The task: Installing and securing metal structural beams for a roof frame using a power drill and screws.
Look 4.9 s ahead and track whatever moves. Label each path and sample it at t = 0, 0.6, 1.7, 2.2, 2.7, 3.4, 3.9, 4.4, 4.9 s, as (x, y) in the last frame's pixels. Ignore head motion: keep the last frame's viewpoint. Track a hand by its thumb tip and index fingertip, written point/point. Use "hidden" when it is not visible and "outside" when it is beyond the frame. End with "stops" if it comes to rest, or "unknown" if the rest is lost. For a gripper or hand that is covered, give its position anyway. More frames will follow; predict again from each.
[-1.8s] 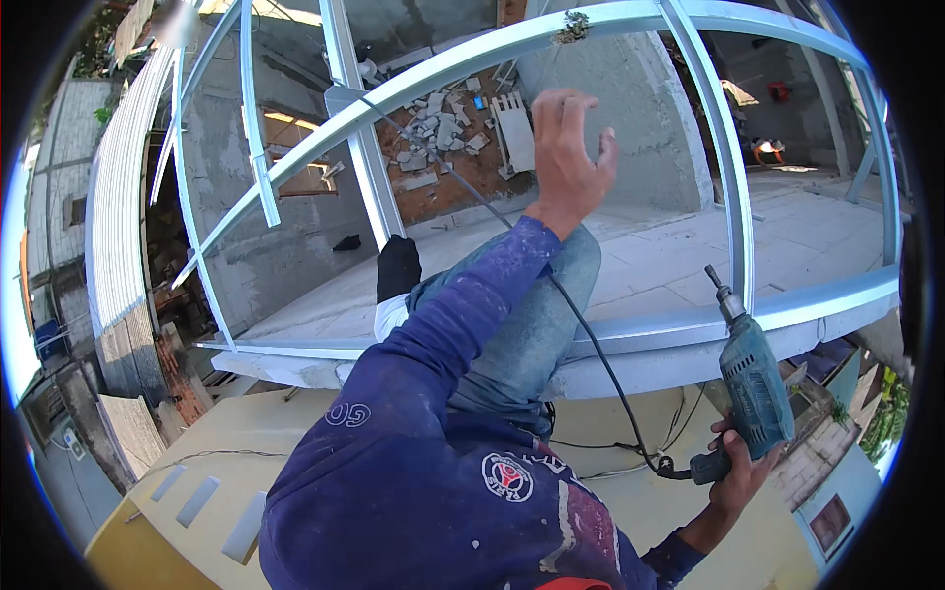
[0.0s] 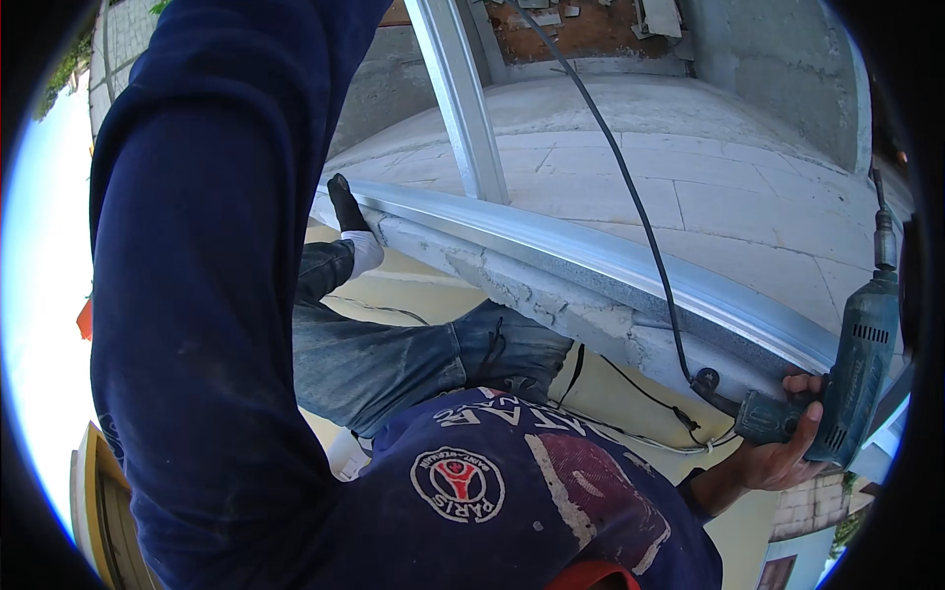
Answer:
teal corded power drill: (856, 369) (834, 431) hidden hidden (882, 369) hidden (660, 554) (360, 517) (497, 245)
right hand: (818, 402)/(831, 380) (843, 419)/(845, 405) unknown

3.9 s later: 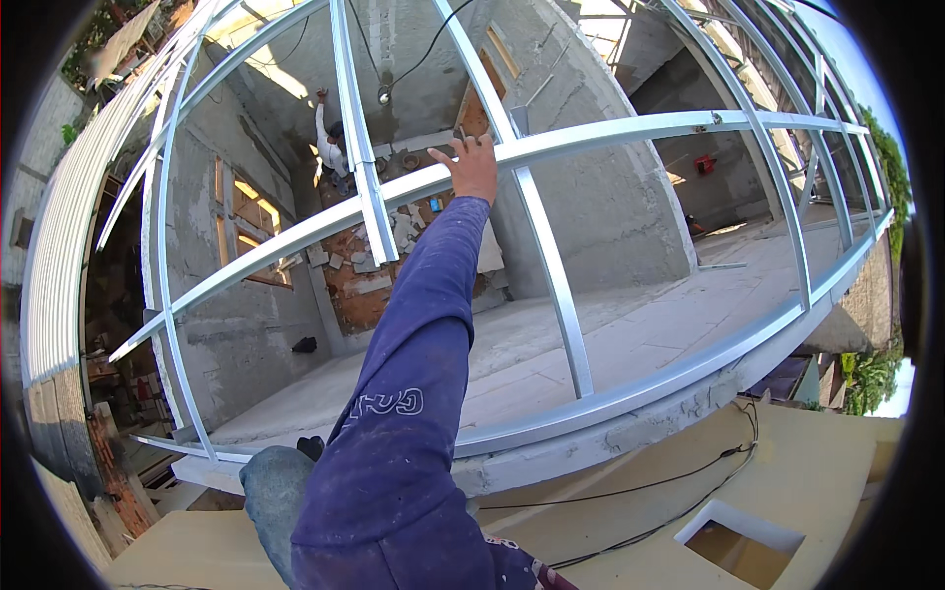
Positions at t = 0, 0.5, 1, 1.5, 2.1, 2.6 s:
teal corded power drill: (820, 346) (820, 449) (632, 407) stops
galvanized steel channel beam: (357, 133) (357, 133) (357, 133) (355, 129) (359, 193) (404, 277)
left hand: (478, 161)/(480, 139) (503, 199)/(494, 134) (437, 185)/(462, 152) (369, 137)/(347, 135) (397, 292)/(392, 276) (451, 443)/(445, 427)

